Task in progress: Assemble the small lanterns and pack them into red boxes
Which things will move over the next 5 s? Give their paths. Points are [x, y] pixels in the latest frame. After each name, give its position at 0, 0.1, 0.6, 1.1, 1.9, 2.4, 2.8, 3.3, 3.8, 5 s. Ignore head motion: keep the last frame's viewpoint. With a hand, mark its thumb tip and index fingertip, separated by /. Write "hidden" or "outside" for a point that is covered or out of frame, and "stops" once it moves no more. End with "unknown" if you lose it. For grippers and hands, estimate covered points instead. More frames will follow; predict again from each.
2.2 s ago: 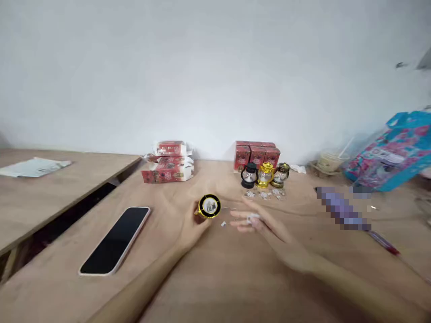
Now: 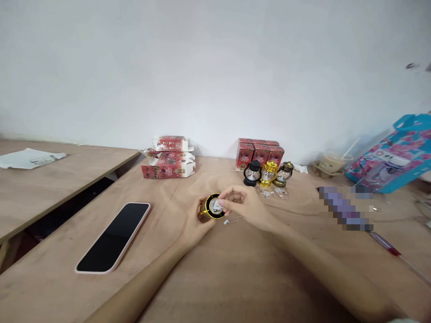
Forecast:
small gold lantern: [213, 208] [212, 208] [214, 209] [213, 209] [208, 204] [204, 200] [205, 200] [211, 206] [219, 214] [209, 203]
white battery cover: [217, 205] [216, 206] [217, 208] [217, 208] [211, 201] [206, 197] [206, 197] [214, 205] [227, 216] [216, 202]
left hand: [217, 217]/[211, 200] [216, 217]/[211, 200] [218, 218]/[214, 201] [217, 218]/[214, 202] [215, 212]/[210, 199] [213, 206]/[206, 197] [213, 207]/[206, 198] [214, 215]/[210, 199] [219, 221]/[219, 203] [210, 210]/[206, 194]
right hand: [216, 203]/[218, 203] [215, 204]/[217, 204] [216, 202]/[217, 205] [215, 203]/[217, 205] [215, 211]/[212, 206] [231, 219]/[224, 212] [231, 222]/[227, 223] [234, 220]/[229, 221] [235, 217]/[230, 217] [231, 220]/[231, 222]

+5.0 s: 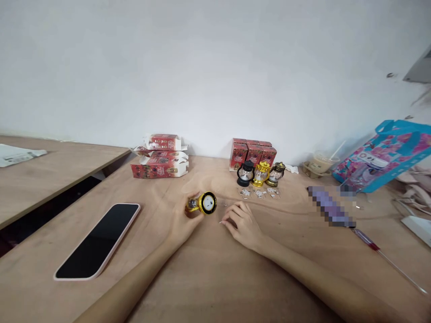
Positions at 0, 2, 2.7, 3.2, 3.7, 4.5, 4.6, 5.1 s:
small gold lantern: [202, 204] [188, 195] [196, 198] [194, 198] [193, 197] [191, 198] [191, 199] [196, 203]
white battery cover: [209, 203] [186, 192] hidden hidden hidden hidden hidden hidden
thin wire lantern handle: [222, 206] [222, 206] [222, 205] [217, 204] [216, 203] [214, 210] stops
left hand: [203, 211]/[199, 194] [196, 199]/[190, 190] [192, 194]/[194, 193] [189, 191]/[194, 192] [187, 192]/[194, 191] [184, 191]/[193, 193] [184, 191]/[193, 193] [190, 193]/[197, 196]
right hand: [224, 220]/[224, 223] [242, 220]/[237, 220] [228, 198]/[222, 208] [211, 213]/[216, 208] [213, 215]/[217, 207] [221, 206]/[216, 217] [220, 209]/[215, 219] [217, 208]/[215, 221]

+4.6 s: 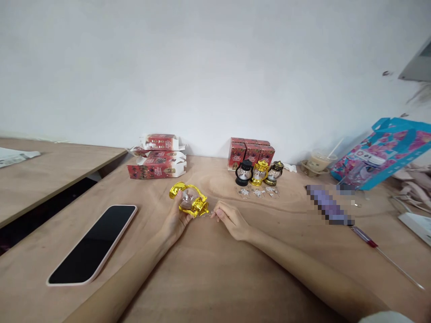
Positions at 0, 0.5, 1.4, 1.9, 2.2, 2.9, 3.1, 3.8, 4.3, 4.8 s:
small gold lantern: [190, 199] [194, 203] [194, 203] [183, 194] [198, 201] [211, 201] [199, 192] [217, 194] [225, 200] [238, 195]
red cardboard lantern box: [156, 168] [156, 168] [156, 168] [156, 168] [156, 168] [156, 168] [156, 168] [156, 168] [156, 168] [167, 171]
thin wire lantern handle: [211, 213] [213, 213] [213, 213] [211, 198] [219, 206] [231, 191] hidden hidden hidden hidden
left hand: [182, 192]/[192, 194] [188, 194]/[195, 196] [189, 195]/[195, 196] [178, 192]/[180, 189] [191, 198]/[196, 193] [207, 209]/[202, 203] [196, 198]/[194, 197] [212, 212]/[208, 197] [190, 192]/[187, 179] [170, 171]/[172, 169]
right hand: [219, 209]/[214, 220] [216, 208]/[214, 222] [215, 207]/[214, 219] [220, 199]/[218, 199] [214, 209]/[212, 201] [231, 186]/[230, 190] [242, 187]/[232, 194] [213, 204]/[219, 191] [222, 211]/[231, 190] [242, 216]/[249, 199]

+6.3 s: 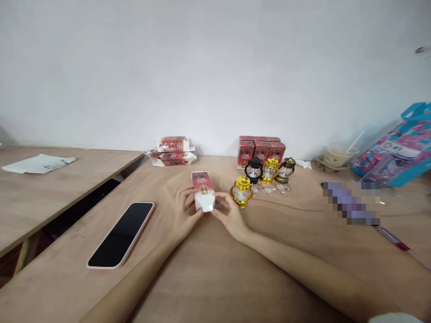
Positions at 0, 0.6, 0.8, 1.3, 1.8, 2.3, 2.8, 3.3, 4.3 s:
red cardboard lantern box: [203, 189] [206, 190] [205, 190] [207, 190] [205, 195] [198, 197] [195, 197] [196, 198] [202, 199]
left hand: [204, 206]/[197, 194] [198, 204]/[206, 199] [202, 206]/[203, 195] [196, 202]/[198, 196] [211, 214]/[209, 196] [207, 212]/[206, 199] [206, 213]/[207, 208] [210, 214]/[213, 201] [211, 220]/[216, 204]
right hand: [211, 210]/[213, 197] [223, 199]/[224, 197] [218, 203]/[221, 202] [221, 206]/[213, 197] [223, 204]/[218, 196] [222, 212]/[216, 195] [212, 216]/[209, 202] [214, 211]/[213, 207] [210, 216]/[210, 193]

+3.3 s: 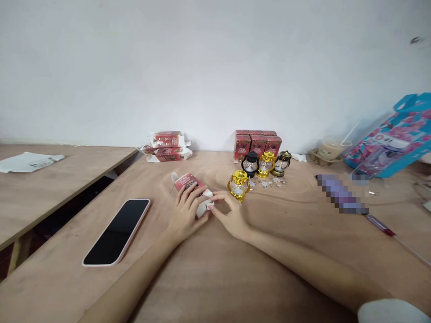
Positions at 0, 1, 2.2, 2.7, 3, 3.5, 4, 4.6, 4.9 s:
small gold lantern: [239, 185] [239, 185] [239, 185] [239, 185] [239, 185] [239, 187] [220, 180] [205, 178] [197, 186]
red cardboard lantern box: [193, 193] [198, 195] [205, 184] [206, 190] [209, 193] [206, 195] [207, 196] [208, 199] [206, 201]
left hand: [207, 209]/[210, 196] [208, 215]/[213, 199] [195, 199]/[194, 184] [209, 209]/[199, 191] [210, 214]/[203, 194] [215, 215]/[186, 177] unknown
right hand: [212, 206]/[210, 202] [207, 211]/[207, 188] [211, 208]/[206, 199] [220, 210]/[215, 196] [211, 205]/[205, 193] [237, 191]/[241, 167] [228, 184]/[231, 149] [210, 185]/[198, 164] [201, 194]/[185, 179]

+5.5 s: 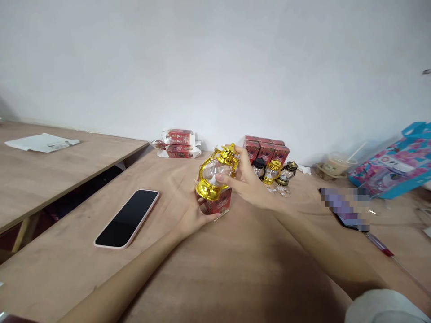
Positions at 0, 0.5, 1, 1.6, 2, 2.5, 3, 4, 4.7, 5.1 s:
small gold lantern: [218, 172] [220, 182] [225, 195] [231, 206] [231, 202] hidden hidden hidden hidden hidden
red cardboard lantern box: [215, 200] [217, 196] [226, 199] [231, 206] [230, 211] [228, 212] [228, 211] [241, 147] stops
left hand: [222, 213]/[206, 182] [221, 214]/[203, 177] [221, 221]/[213, 186] [220, 228]/[223, 199] [222, 230]/[222, 199] [224, 227]/[215, 187] [224, 225]/[216, 188] [221, 223]/[219, 202] [221, 222]/[220, 202] [218, 210]/[215, 190]
right hand: [215, 175]/[225, 149] [214, 190]/[219, 178] [242, 179]/[239, 168] [236, 177]/[231, 175] [227, 185]/[221, 182] [239, 208]/[220, 199] [234, 215]/[220, 200] [239, 144]/[238, 136] [252, 164]/[252, 155] [250, 194]/[249, 182]

